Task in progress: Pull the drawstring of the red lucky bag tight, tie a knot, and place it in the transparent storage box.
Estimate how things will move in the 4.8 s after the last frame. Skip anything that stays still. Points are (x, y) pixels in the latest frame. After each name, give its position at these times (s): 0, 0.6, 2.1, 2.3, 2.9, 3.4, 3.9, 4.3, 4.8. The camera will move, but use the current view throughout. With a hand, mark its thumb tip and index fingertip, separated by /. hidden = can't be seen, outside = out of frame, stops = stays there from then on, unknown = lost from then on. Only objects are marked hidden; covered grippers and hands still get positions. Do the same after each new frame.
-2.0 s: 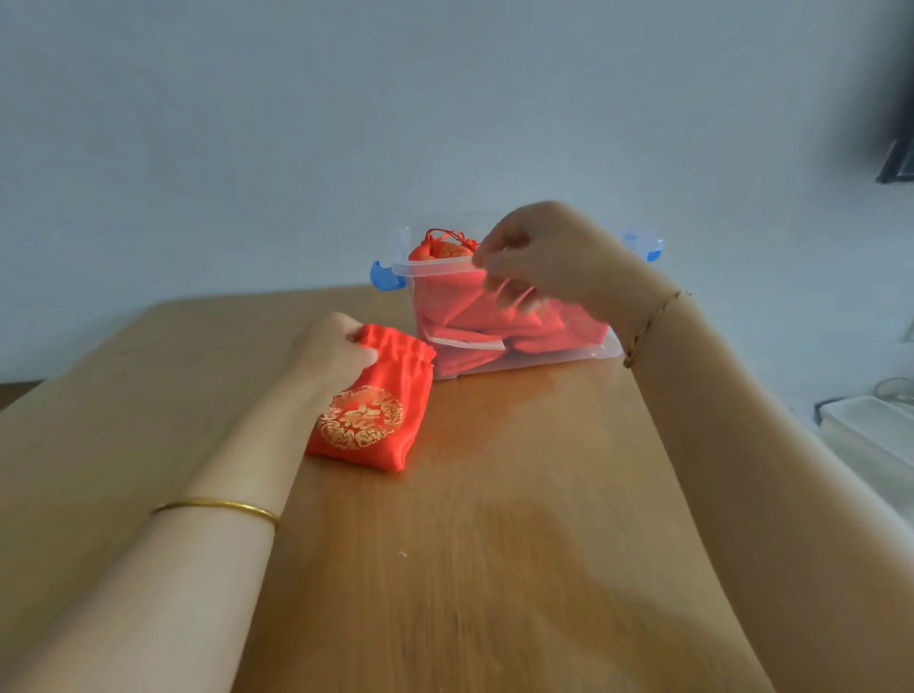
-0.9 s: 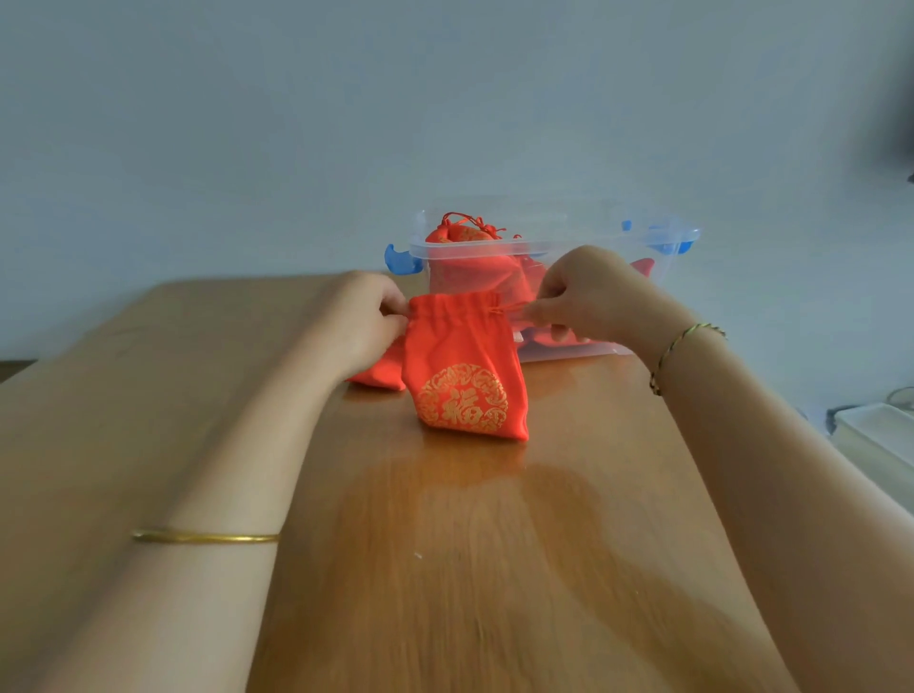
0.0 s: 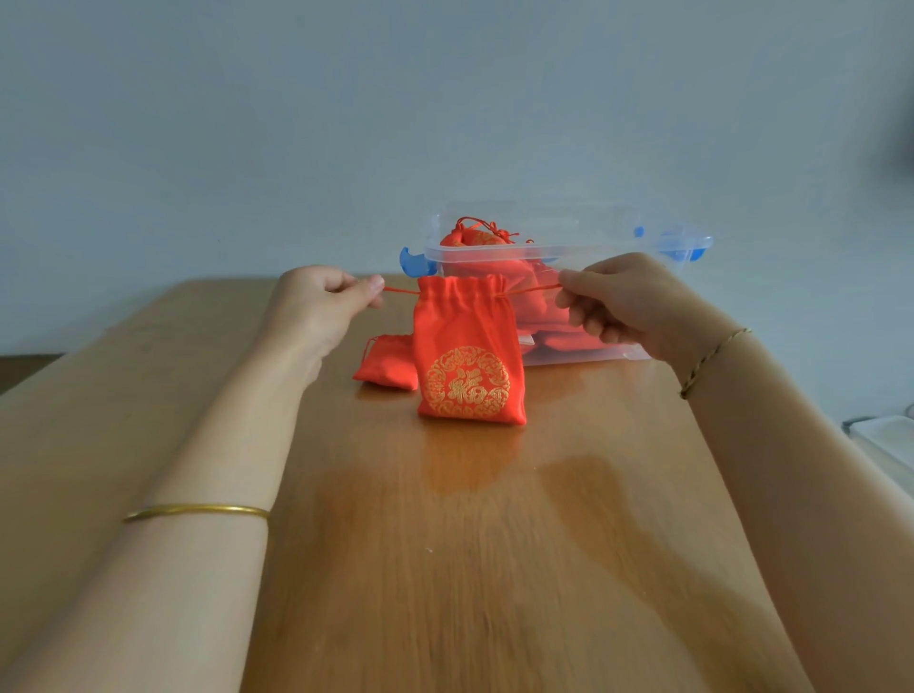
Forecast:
red drawstring bag with gold emblem: (468, 351) (459, 356) (463, 382) (458, 388) (448, 401) (465, 356) (468, 381) stops
left hand: (381, 271)/(382, 297) (387, 189)/(396, 231) (478, 253)/(500, 218) (465, 242)/(497, 205) (455, 240)/(463, 226) (375, 239)/(384, 271) (466, 253)/(468, 271) (484, 268)/(481, 283) (455, 265)/(454, 265)
right hand: (556, 275)/(561, 308) (545, 220)/(542, 258) (505, 252)/(487, 276) (478, 270)/(449, 275) (490, 232)/(496, 263) (519, 249)/(539, 260) (503, 212)/(506, 234) (498, 204)/(475, 244) (459, 297)/(465, 276)

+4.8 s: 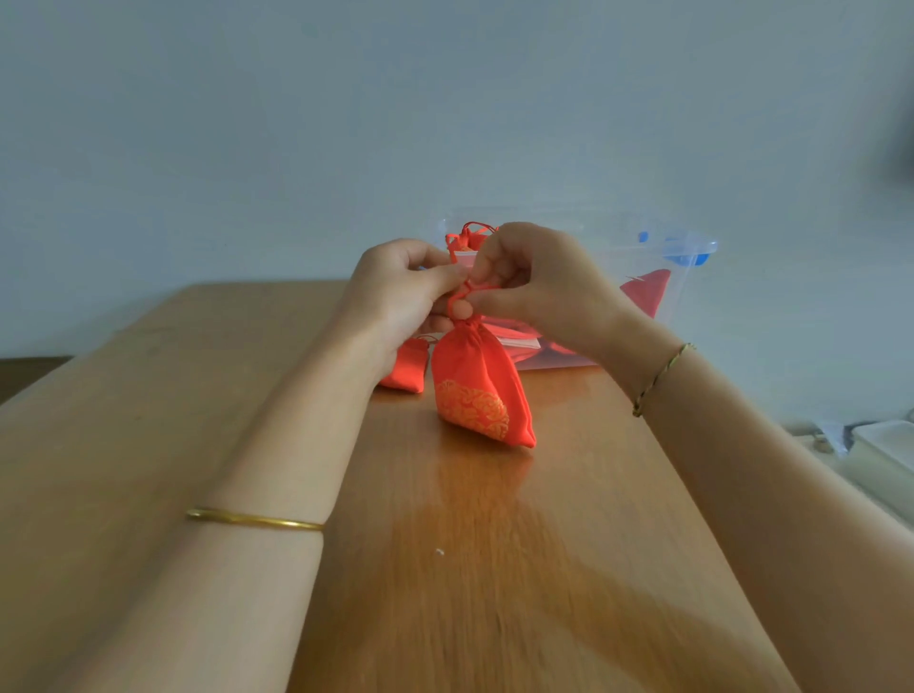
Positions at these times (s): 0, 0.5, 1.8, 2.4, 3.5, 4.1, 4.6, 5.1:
red drawstring bag with gold emblem: (481, 383) (476, 387) (493, 373) (460, 358) (571, 288) stops
small plain red drawstring bag: (408, 366) (408, 366) (408, 366) (408, 366) (433, 368) (461, 417) (492, 399) (470, 374)
left hand: (465, 270)/(464, 270) (439, 253)/(434, 236) (484, 283)/(488, 274) (424, 267)/(434, 271) (429, 386)/(421, 365) (442, 379)/(427, 405) (479, 354)/(475, 343) (431, 338)/(445, 333)
right hand: (468, 302)/(475, 280) (479, 295)/(492, 306) (484, 285)/(497, 291) (486, 329)/(483, 300) (607, 204)/(586, 191) (502, 367)/(493, 376) (532, 369)/(489, 358) (548, 343)/(542, 349)

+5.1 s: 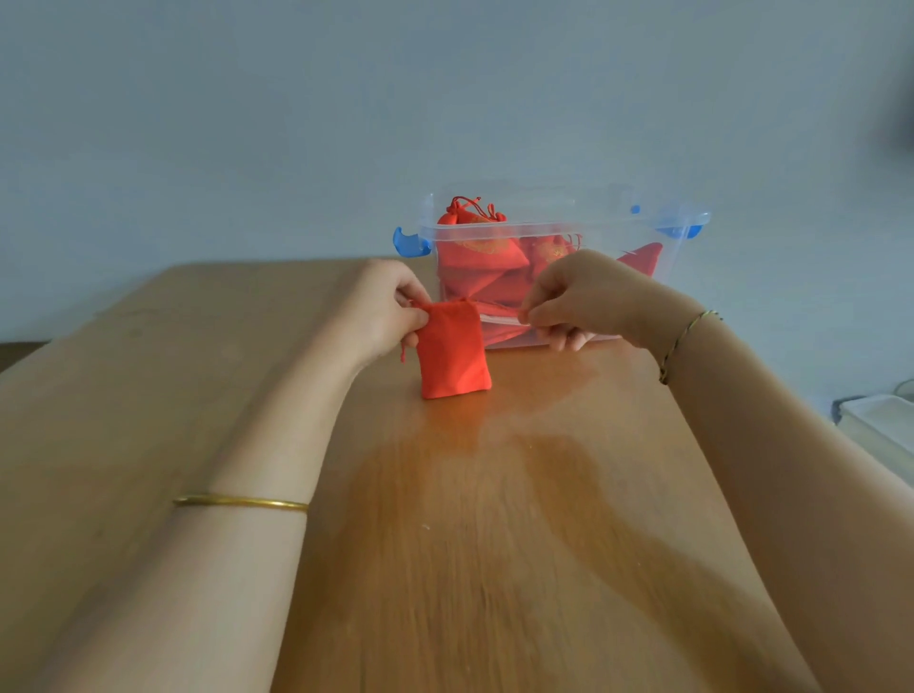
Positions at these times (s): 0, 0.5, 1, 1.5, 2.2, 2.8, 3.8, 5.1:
small plain red drawstring bag: (453, 349) (457, 341) (451, 344) (432, 353) (479, 379) (444, 359) (466, 373) (488, 375)
left hand: (418, 315)/(432, 310) (382, 311)/(384, 330) (345, 271)/(360, 308) (430, 203)/(447, 225) (481, 237)/(498, 256) (469, 269)/(485, 251) (436, 263)/(441, 272) (474, 281)/(478, 295)
right hand: (537, 319)/(530, 325) (557, 315)/(558, 326) (564, 296)/(547, 288) (547, 227)/(534, 215) (492, 265)/(475, 264) (498, 275)/(482, 284) (495, 246)/(500, 264) (489, 266)/(476, 275)

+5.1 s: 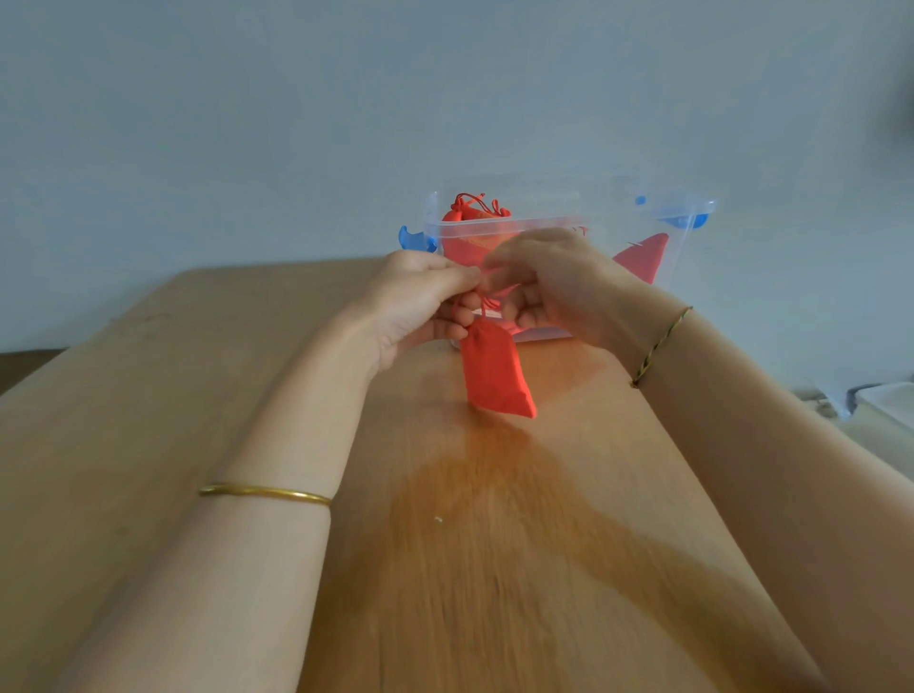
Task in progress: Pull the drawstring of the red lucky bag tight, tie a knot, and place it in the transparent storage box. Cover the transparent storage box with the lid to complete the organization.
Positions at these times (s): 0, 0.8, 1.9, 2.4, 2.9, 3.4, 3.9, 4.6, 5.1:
small plain red drawstring bag: (496, 369) (467, 357) (480, 344) (509, 294) hidden hidden hidden hidden hidden
transparent lid with blue handle: hidden hidden hidden hidden (535, 200) (529, 219) (528, 152) (552, 193) (532, 199)
left hand: (479, 276)/(484, 290) (452, 278)/(457, 276) (445, 287)/(448, 295) (463, 222)/(470, 227) (460, 138)/(472, 135) (458, 166)/(446, 183) (435, 115)/(430, 143) (428, 197)/(413, 216) (418, 196)/(396, 219)
right hand: (494, 261)/(481, 271) (472, 295)/(464, 290) (516, 304)/(521, 306) (497, 277)/(509, 276) (595, 151)/(599, 165) (572, 160)/(594, 165) (617, 100)/(641, 123) (679, 174)/(684, 176) (675, 174)/(682, 153)

